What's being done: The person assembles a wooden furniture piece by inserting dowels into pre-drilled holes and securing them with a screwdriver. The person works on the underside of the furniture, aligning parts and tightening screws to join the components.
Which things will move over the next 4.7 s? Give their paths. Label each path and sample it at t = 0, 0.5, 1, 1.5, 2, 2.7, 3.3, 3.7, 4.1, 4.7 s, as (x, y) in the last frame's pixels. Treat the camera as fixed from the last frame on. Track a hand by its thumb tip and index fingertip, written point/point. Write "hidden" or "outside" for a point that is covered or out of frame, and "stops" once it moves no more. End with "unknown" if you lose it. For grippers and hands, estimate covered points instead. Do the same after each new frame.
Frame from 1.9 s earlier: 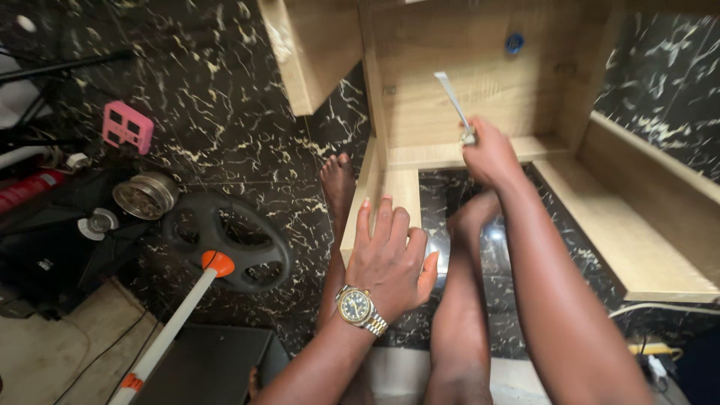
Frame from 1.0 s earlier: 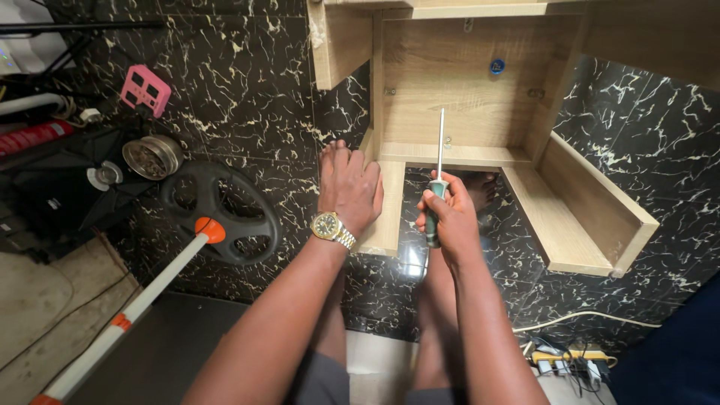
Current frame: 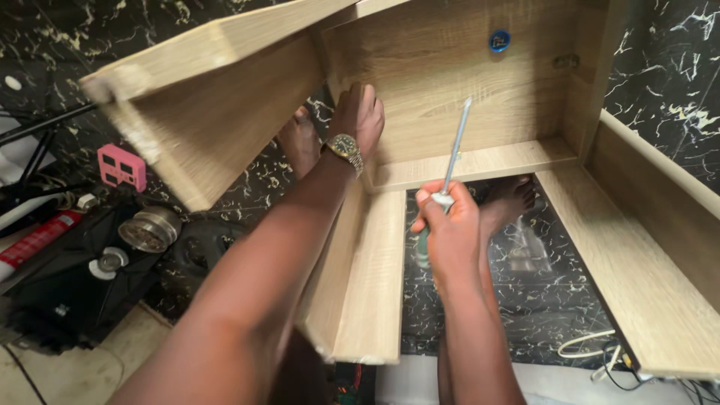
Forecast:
green-handled screwdriver: (444, 196) (444, 193) (445, 191) (439, 191) (438, 190) (439, 187) (439, 187) (440, 187) (441, 181) (452, 144)
left hand: (376, 113)/(373, 109) (371, 111)/(366, 110) (370, 106)/(368, 105) (371, 104)/(366, 104) (370, 104)/(368, 103) (368, 105)/(366, 104) (367, 101)/(364, 100) (368, 103)/(366, 100) (381, 141)/(379, 130) (424, 155)/(410, 154)
right hand: (418, 194)/(422, 190) (417, 194)/(421, 188) (419, 192)/(421, 187) (414, 191)/(416, 187) (414, 190)/(416, 188) (414, 189)/(417, 185) (414, 189)/(417, 184) (416, 190)/(418, 184) (429, 187)/(442, 169) (449, 176)/(456, 154)

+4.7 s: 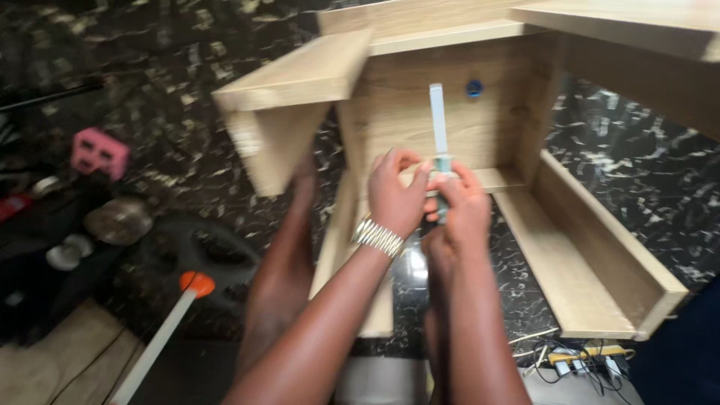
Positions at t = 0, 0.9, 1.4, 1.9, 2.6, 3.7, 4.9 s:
green-handled screwdriver: (442, 159) (461, 156) (443, 148) (453, 134) (448, 97) (426, 167) (473, 199)
left hand: (427, 165)/(415, 163) (469, 160)/(452, 178) (454, 132)/(460, 150) (442, 113)/(426, 104) (462, 117)/(449, 87) (441, 144)/(433, 130) (467, 129)/(470, 122)
right hand: (439, 184)/(444, 167) (435, 203)/(427, 191) (439, 189)/(433, 176) (446, 155)/(440, 149) (446, 116)/(450, 102) (411, 198)/(423, 183) (434, 219)/(438, 215)

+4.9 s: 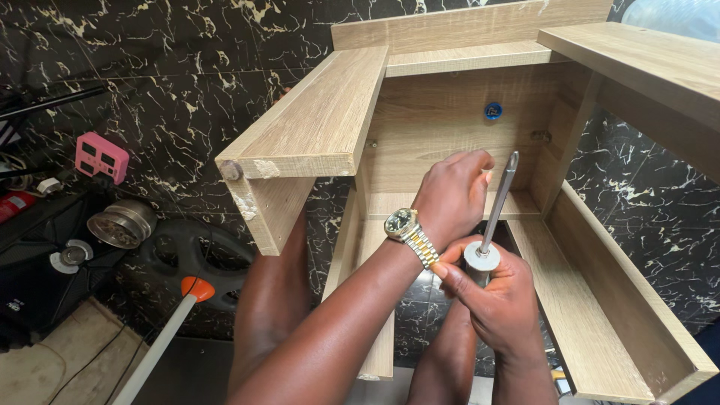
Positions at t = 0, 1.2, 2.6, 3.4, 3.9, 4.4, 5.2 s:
green-handled screwdriver: (483, 253) (466, 122) (473, 111) (462, 112) (472, 110) stops
left hand: (482, 175)/(486, 166) (460, 152)/(455, 140) (447, 140)/(443, 134) (450, 136)/(451, 129) (455, 150)/(442, 124) (454, 160)/(448, 137) (451, 168)/(446, 147)
right hand: (440, 271)/(444, 265) (456, 145)/(480, 125) (480, 119)/(482, 109) (471, 115)/(464, 114) (472, 130)/(479, 113) (466, 128)/(483, 110) (458, 125)/(482, 96)

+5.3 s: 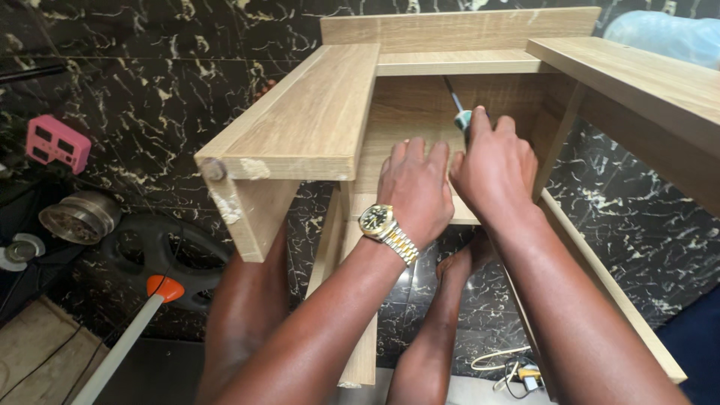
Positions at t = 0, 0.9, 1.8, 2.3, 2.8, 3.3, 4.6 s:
right hand: (463, 154)/(483, 113) (478, 143)/(485, 106) (473, 144)/(477, 112) (467, 153)/(470, 120) (471, 122)/(471, 118) (461, 123)/(474, 100) (466, 125)/(475, 102)

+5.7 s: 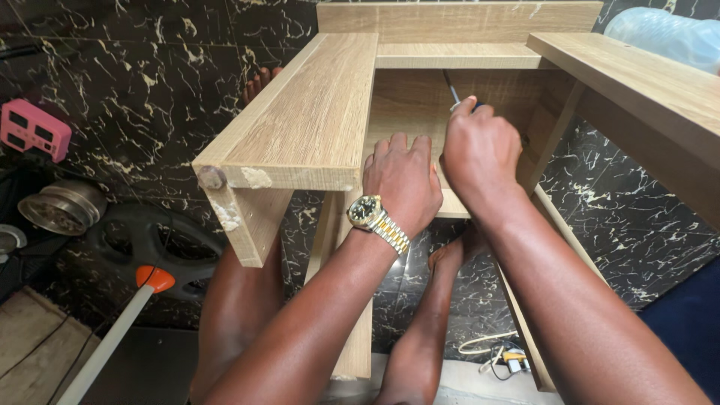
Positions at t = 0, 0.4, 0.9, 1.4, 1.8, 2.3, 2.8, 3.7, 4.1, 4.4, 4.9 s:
right hand: (463, 130)/(473, 96) (463, 129)/(472, 116) (453, 125)/(460, 118) (460, 134)/(474, 95) (463, 126)/(475, 99) (461, 126)/(473, 104) (471, 131)/(476, 93) (466, 133)/(474, 97) (464, 130)/(465, 95) stops

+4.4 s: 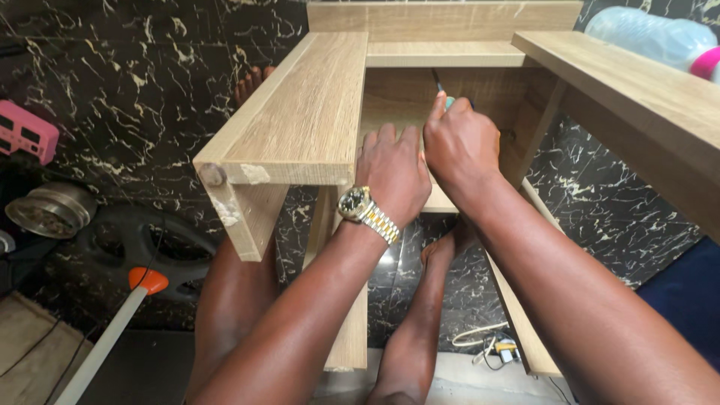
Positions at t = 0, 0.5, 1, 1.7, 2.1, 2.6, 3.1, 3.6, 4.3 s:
right hand: (440, 129)/(447, 93) (451, 129)/(450, 93) (455, 130)/(457, 96) (449, 113)/(454, 105) (450, 134)/(451, 97) (449, 122)/(457, 91) (446, 113)/(459, 91) (458, 111)/(462, 93) (438, 115)/(441, 114)

